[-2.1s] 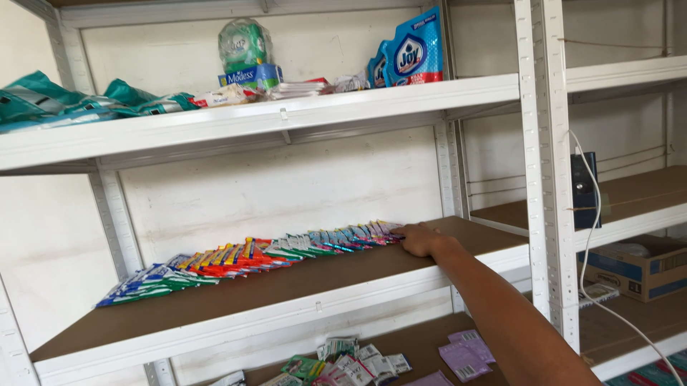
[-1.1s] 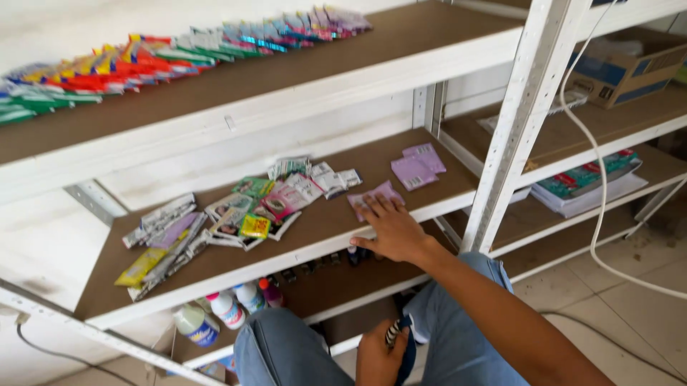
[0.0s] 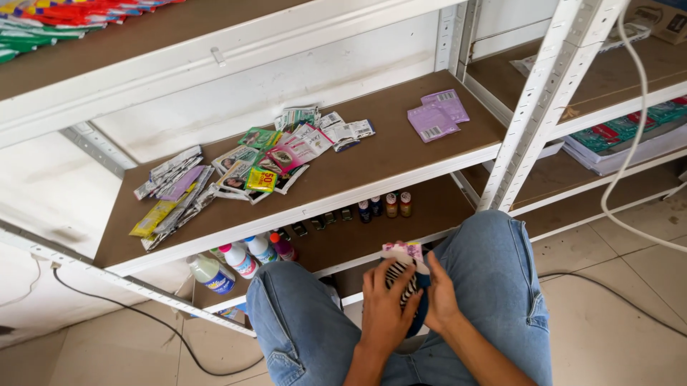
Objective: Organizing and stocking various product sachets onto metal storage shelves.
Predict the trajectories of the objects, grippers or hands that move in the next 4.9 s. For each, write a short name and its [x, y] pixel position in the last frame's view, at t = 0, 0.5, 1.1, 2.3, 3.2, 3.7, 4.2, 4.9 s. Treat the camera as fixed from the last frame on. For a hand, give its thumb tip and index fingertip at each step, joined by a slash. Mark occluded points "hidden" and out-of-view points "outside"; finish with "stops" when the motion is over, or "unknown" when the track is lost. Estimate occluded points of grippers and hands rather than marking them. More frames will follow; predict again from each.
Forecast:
purple Downy sachet: [406, 255] [398, 256] [402, 257] [404, 268] [400, 278] [403, 268] [400, 264] [408, 250]
blue zebra-striped cloth: [406, 292] [402, 292] [409, 297] [391, 291] [384, 285] [394, 292] [393, 288] [411, 289]
left hand: [415, 292]/[408, 265] [410, 292]/[408, 264] [417, 295]/[417, 272] [392, 279]/[389, 255] [389, 277]/[384, 256] [400, 282]/[395, 259] [401, 284]/[400, 261] [423, 295]/[417, 258]
right hand: [428, 252]/[398, 249] [428, 256]/[395, 247] [444, 251]/[400, 249] [433, 255]/[398, 254] [414, 269]/[391, 266] [425, 261]/[394, 259] [420, 264]/[388, 266] [442, 256]/[399, 259]

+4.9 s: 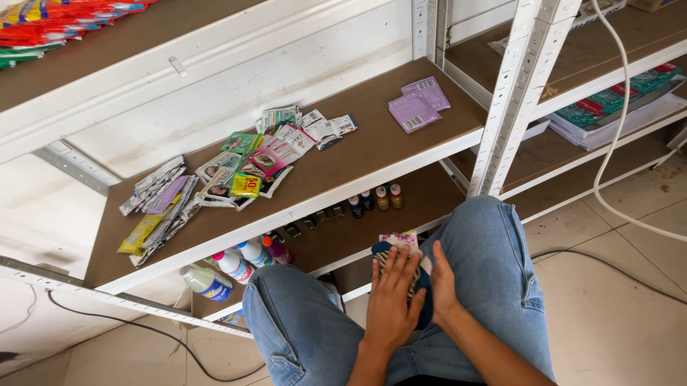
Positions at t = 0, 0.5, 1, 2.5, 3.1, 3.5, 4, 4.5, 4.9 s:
purple Downy sachet: [400, 242] [403, 242] [405, 242] hidden [377, 261] [403, 256] [412, 275] [404, 254] [398, 236]
blue zebra-striped cloth: [405, 281] [389, 275] [411, 284] [372, 279] [361, 280] [408, 294] [391, 276] [388, 268] [404, 277]
left hand: [417, 286]/[408, 250] [399, 272]/[387, 241] [423, 285]/[418, 255] [365, 262]/[356, 252] [365, 267]/[357, 259] [406, 302]/[408, 277] [390, 274]/[386, 259] [406, 275]/[392, 245] [422, 286]/[415, 252]
right hand: [434, 245]/[392, 252] [415, 256]/[381, 261] [444, 241]/[400, 251] [381, 295]/[368, 286] [397, 260]/[393, 254] [420, 247]/[396, 252] [411, 253]/[383, 255] [423, 248]/[386, 252] [435, 241]/[395, 241]

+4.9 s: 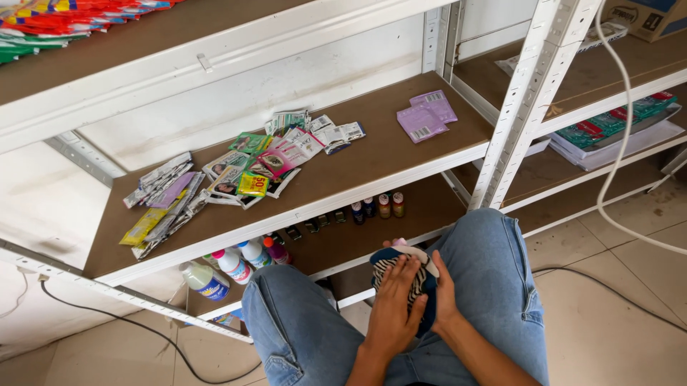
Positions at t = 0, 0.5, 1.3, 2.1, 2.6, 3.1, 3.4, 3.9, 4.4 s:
purple Downy sachet: [399, 244] [397, 248] hidden hidden hidden hidden [406, 306] [392, 250] [392, 307]
blue zebra-striped cloth: [405, 284] [400, 286] [394, 285] [389, 285] [391, 286] [400, 287] [382, 286] [401, 289] [362, 284]
left hand: [422, 294]/[416, 260] [409, 288]/[399, 260] [414, 289]/[413, 261] [398, 281]/[392, 258] [410, 286]/[406, 261] [417, 291]/[412, 259] [377, 273]/[369, 253] [423, 294]/[416, 261] [355, 267]/[355, 270]
right hand: [436, 251]/[397, 249] [434, 256]/[395, 261] [426, 258]/[388, 262] [425, 262]/[389, 262] [422, 263]/[387, 266] [428, 257]/[390, 262] [401, 280]/[375, 280] [426, 260]/[390, 262] [387, 301]/[368, 287]

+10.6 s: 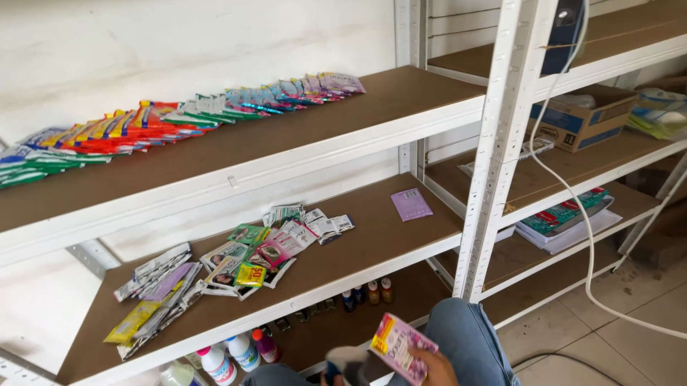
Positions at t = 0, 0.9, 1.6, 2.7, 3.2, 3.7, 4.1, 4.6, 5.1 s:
purple Downy sachet: [403, 347] [397, 367] [395, 369] hidden hidden [384, 331] [401, 376] hidden hidden
blue zebra-striped cloth: hidden [384, 385] outside [379, 360] [374, 361] [401, 370] [379, 363] [378, 363] [392, 367]
right hand: [410, 339]/[403, 327] [403, 357]/[384, 355] [401, 359]/[380, 360] [420, 349]/[383, 354] [414, 354]/[379, 358] [431, 346]/[394, 351] [414, 358]/[380, 358] [415, 354]/[382, 358] [420, 350]/[387, 354]

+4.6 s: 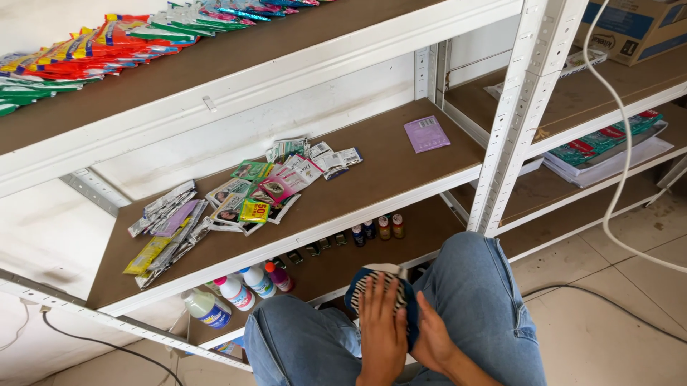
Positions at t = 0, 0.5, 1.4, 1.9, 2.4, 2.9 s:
purple Downy sachet: hidden hidden hidden [399, 330] [397, 311] [382, 325]
blue zebra-striped cloth: [383, 300] [397, 305] [385, 302] [373, 306] [354, 306] [348, 308]
left hand: [402, 310]/[397, 281] [415, 318]/[411, 290] [411, 312]/[409, 287] [370, 293]/[368, 302] [339, 294]/[355, 297] [341, 293]/[359, 307]
right hand: [422, 292]/[388, 295] [426, 289]/[393, 292] [419, 295]/[390, 297] [388, 318]/[380, 313] [403, 302]/[388, 298] [388, 324]/[386, 320]

